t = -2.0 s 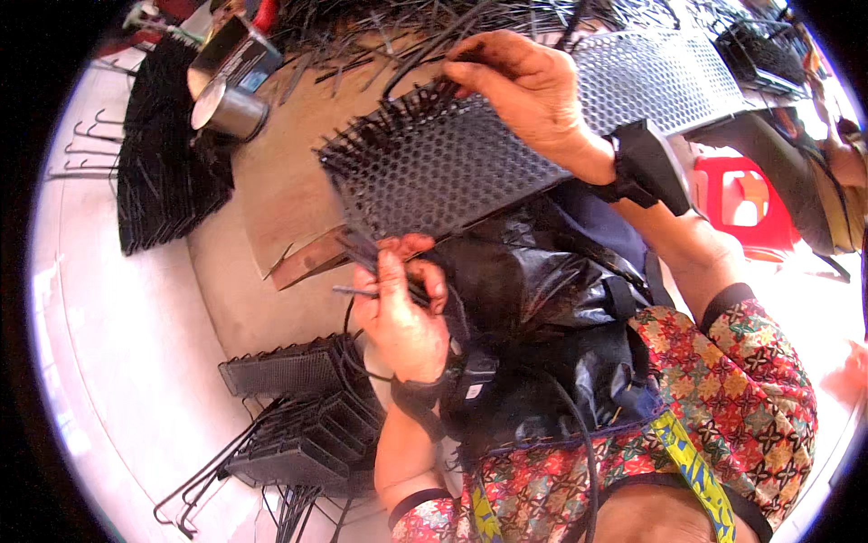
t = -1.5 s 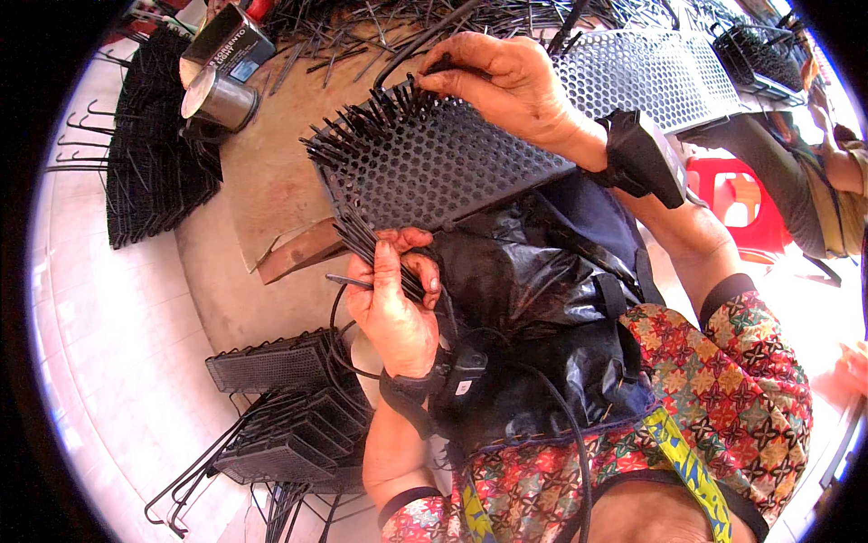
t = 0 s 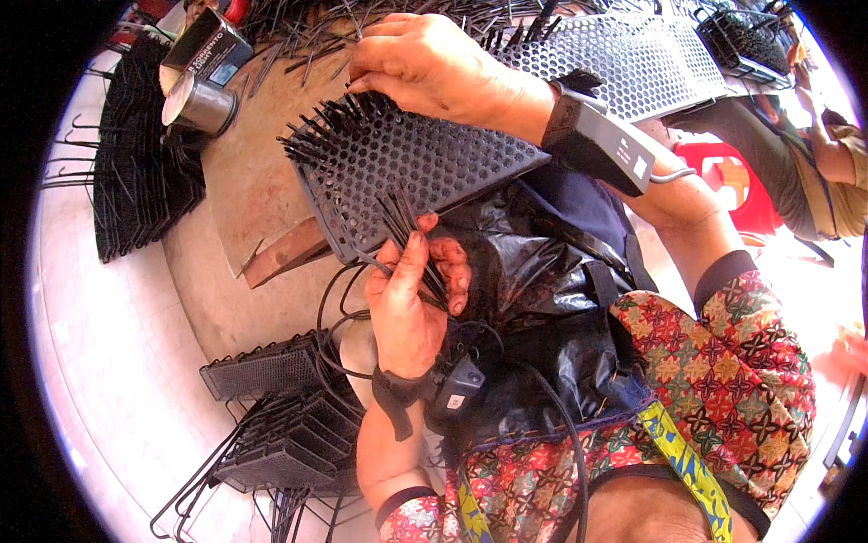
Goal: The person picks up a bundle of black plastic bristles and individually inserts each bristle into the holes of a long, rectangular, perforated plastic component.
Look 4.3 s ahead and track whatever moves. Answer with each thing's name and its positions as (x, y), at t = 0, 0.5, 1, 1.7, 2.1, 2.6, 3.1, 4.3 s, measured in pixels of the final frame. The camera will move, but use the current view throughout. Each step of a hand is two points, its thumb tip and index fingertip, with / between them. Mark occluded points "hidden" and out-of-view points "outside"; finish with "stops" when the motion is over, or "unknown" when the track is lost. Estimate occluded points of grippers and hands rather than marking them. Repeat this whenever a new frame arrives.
small bundle of black plastic bristles: (412, 246) (403, 242) (400, 256) (403, 260) (408, 262) (410, 255) (417, 255) (429, 254)
few black plastic bristles: hidden hidden (426, 198) (394, 84) hidden hidden hidden hidden
left hand: (410, 236)/(431, 220) (404, 231)/(426, 216) (403, 227)/(426, 218) (416, 234)/(427, 232) (423, 235)/(434, 236) (418, 235)/(431, 229) (432, 235)/(446, 229) (429, 239)/(451, 219)
right hand: (368, 81)/(363, 73) (393, 147)/(384, 105) (419, 149)/(423, 146) (400, 43)/(406, 38) (359, 98)/(369, 84) (364, 102)/(362, 89) (389, 141)/(397, 128) (385, 121)/(385, 101)

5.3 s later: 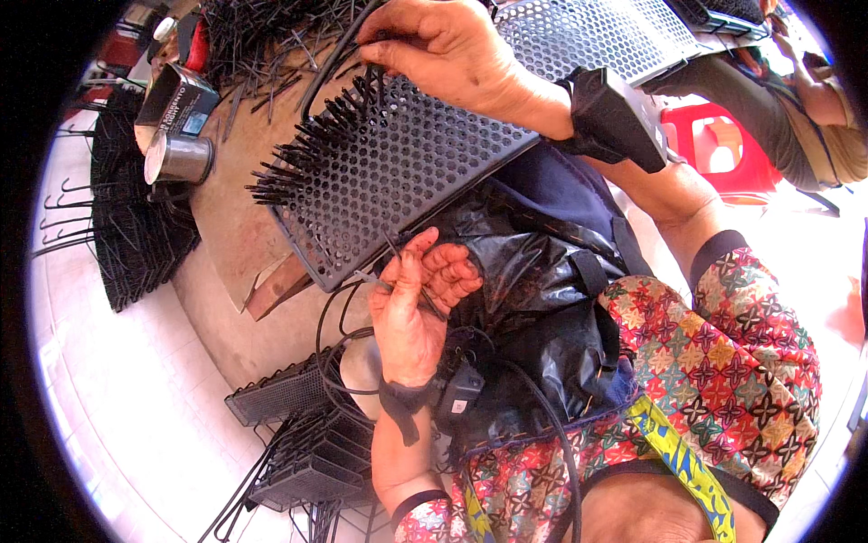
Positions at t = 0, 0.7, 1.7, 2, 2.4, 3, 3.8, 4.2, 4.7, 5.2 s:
small bundle of black plastic bristles: (414, 278) (414, 286) (425, 283) (370, 97) (364, 102) hidden hidden hidden hidden hidden
left hand: (402, 255)/(433, 234) (405, 261)/(434, 237) (465, 270)/(484, 256) (450, 268)/(449, 230) (444, 269)/(449, 233) (440, 262)/(442, 232) (316, 295)/(324, 241) (151, 110)/(159, 84) (306, 12)/outside (394, 88)/(384, 27)
right hand: (373, 49)/(365, 37) (338, 94)/(332, 80) (409, 263)/(397, 254) (371, 56)/(366, 47) (344, 86)/(338, 68) (334, 118)/(330, 109) (364, 150)/(374, 129) (532, 229)/(541, 210) (539, 244)/(538, 222) (563, 280)/(549, 247)

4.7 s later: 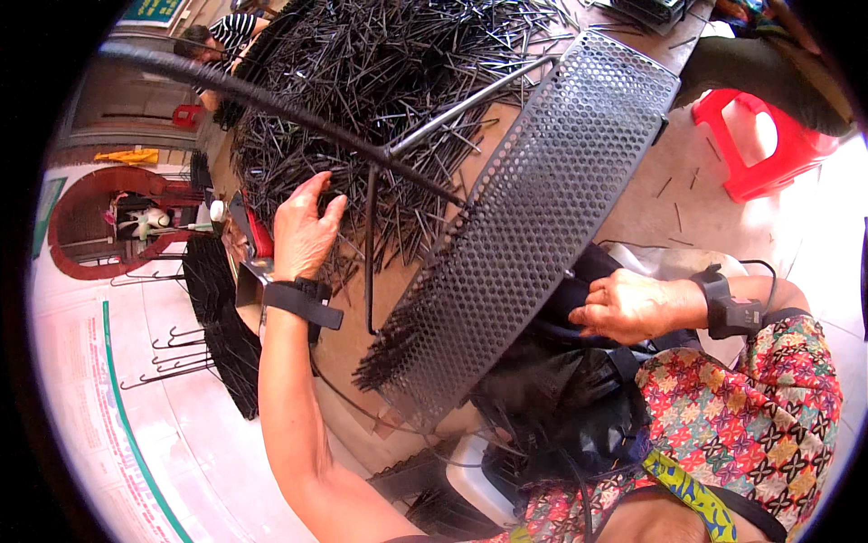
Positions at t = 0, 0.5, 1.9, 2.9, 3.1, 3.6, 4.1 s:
left hand: (338, 198)/(326, 173) (442, 221)/(409, 165) (385, 244)/(368, 206) (397, 228)/(375, 202) (376, 256)/(371, 216) (401, 247)/(376, 205) (382, 249)/(372, 235)
right hand: (589, 337)/(584, 319) (606, 369)/(592, 344) (598, 344)/(589, 325) (603, 348)/(593, 328) (602, 347)/(592, 327) (605, 342)/(599, 326) (601, 345)/(602, 327)

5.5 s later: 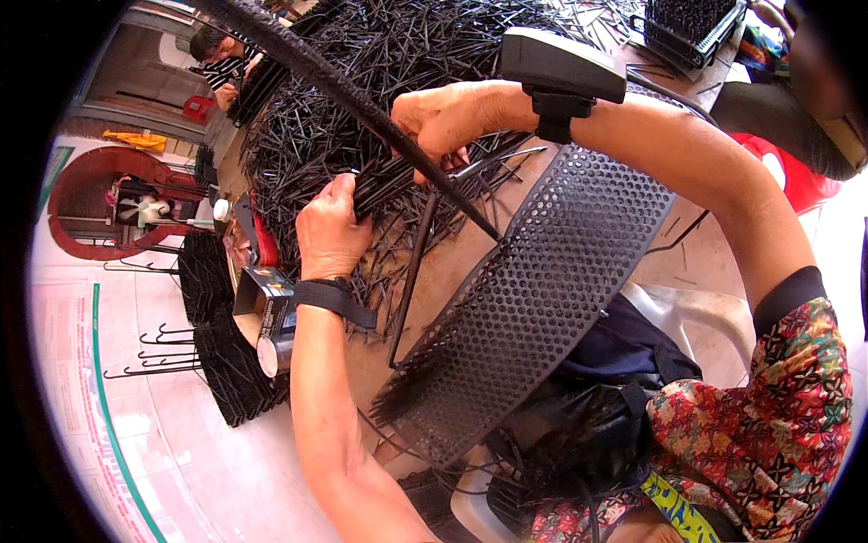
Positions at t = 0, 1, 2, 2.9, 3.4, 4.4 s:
large bundle of black plastic bristles: (380, 186) (340, 190) (318, 353) (433, 394) (461, 404) (464, 438)
left hand: (361, 209)/(351, 179) (306, 156)/(338, 155) (251, 323)/(265, 320) (395, 385)/(404, 380) (460, 385)/(462, 374) (456, 426)/(461, 415)
right hand: (425, 172)/(417, 169) (348, 176)/(358, 166) (425, 358)/(407, 293) (530, 380)/(543, 378) (496, 397)/(496, 388) (538, 406)/(523, 397)

